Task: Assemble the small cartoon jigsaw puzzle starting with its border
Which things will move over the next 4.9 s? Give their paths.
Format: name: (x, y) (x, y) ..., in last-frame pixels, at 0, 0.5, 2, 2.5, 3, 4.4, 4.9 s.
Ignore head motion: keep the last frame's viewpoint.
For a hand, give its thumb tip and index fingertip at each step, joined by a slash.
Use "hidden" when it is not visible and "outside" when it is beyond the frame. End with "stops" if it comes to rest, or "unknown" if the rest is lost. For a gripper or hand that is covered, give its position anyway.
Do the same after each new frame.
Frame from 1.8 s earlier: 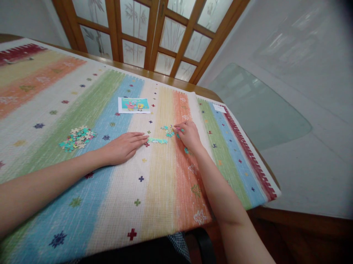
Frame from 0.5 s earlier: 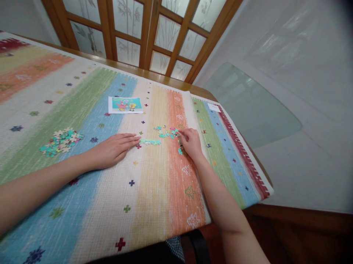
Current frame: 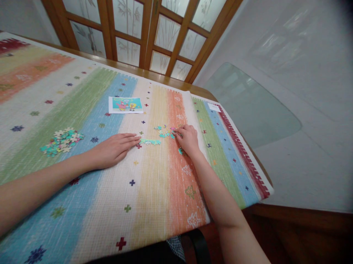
right hand: (175, 132)/(173, 132) (185, 130)/(182, 131) (171, 136)/(169, 133) (184, 132)/(178, 126) (167, 133)/(166, 118) (191, 135)/(188, 134) (181, 147)/(182, 146)

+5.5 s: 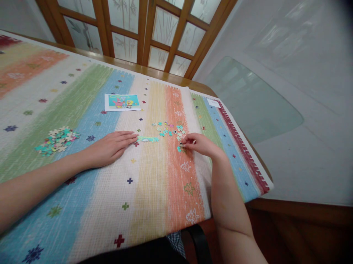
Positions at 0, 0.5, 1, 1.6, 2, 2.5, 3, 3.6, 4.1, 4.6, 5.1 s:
teal jigsaw piece: (179, 149) (174, 152) (176, 157) stops
left hand: (125, 148)/(138, 141) (125, 148)/(138, 141) (125, 148)/(138, 141) (125, 146)/(138, 136) (126, 148)/(138, 138) (127, 149)/(138, 141) (129, 150)/(138, 142) (127, 150)/(137, 142) (126, 151)/(134, 143) (134, 140)/(134, 135) (134, 141)/(134, 138)
right hand: (183, 146)/(183, 146) (181, 152)/(175, 153) (175, 152)/(173, 153) (175, 152)/(173, 152) (171, 149)/(173, 152) (155, 144)/(154, 139) (141, 154)/(141, 139) stops

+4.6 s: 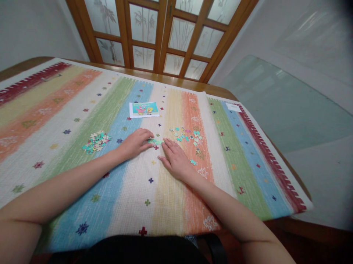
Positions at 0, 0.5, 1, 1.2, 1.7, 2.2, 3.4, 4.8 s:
left hand: (154, 144)/(154, 139) (154, 145)/(154, 142) (150, 155)/(155, 146) (149, 154)/(155, 145) (149, 153)/(155, 146) (139, 136)/(148, 136) stops
right hand: (160, 158)/(161, 144) (159, 157)/(160, 144) (160, 158)/(160, 143) (160, 158)/(161, 144) (159, 159)/(159, 145) (180, 141)/(179, 140) (194, 138)/(190, 136) (187, 139)/(185, 139)

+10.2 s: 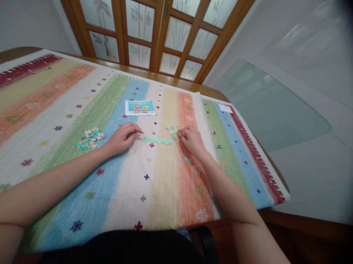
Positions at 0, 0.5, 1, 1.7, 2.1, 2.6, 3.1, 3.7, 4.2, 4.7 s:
teal jigsaw piece: (172, 128) (172, 127) (173, 127) (147, 140) (144, 141) (144, 144) (144, 143) (144, 142) stops
left hand: (136, 134)/(142, 134) (136, 135)/(142, 135) (136, 134)/(142, 135) (145, 145)/(143, 147) (142, 142)/(139, 145) (142, 143)/(139, 146) (142, 142)/(138, 145) (141, 142)/(143, 141) stops
right hand: (181, 134)/(177, 132) (174, 129)/(174, 128) (173, 129)/(173, 126) (152, 143)/(145, 140) (148, 146)/(148, 143) (144, 148)/(147, 146) (145, 147)/(146, 146) (147, 146)/(147, 145) (147, 147)/(146, 146) (148, 148)/(148, 152)

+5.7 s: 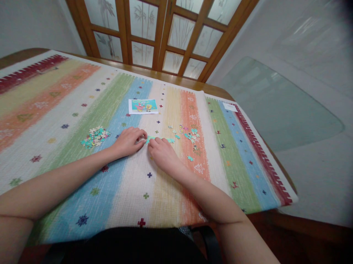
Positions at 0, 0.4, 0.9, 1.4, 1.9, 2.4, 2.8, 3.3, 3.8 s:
right hand: (151, 149)/(150, 152) (164, 135)/(159, 135) (193, 136)/(190, 136) (194, 136)/(190, 136) (201, 140)/(200, 143) (200, 132)/(199, 132) (197, 132)/(196, 130) (198, 130)/(197, 127) (193, 131)/(194, 131)

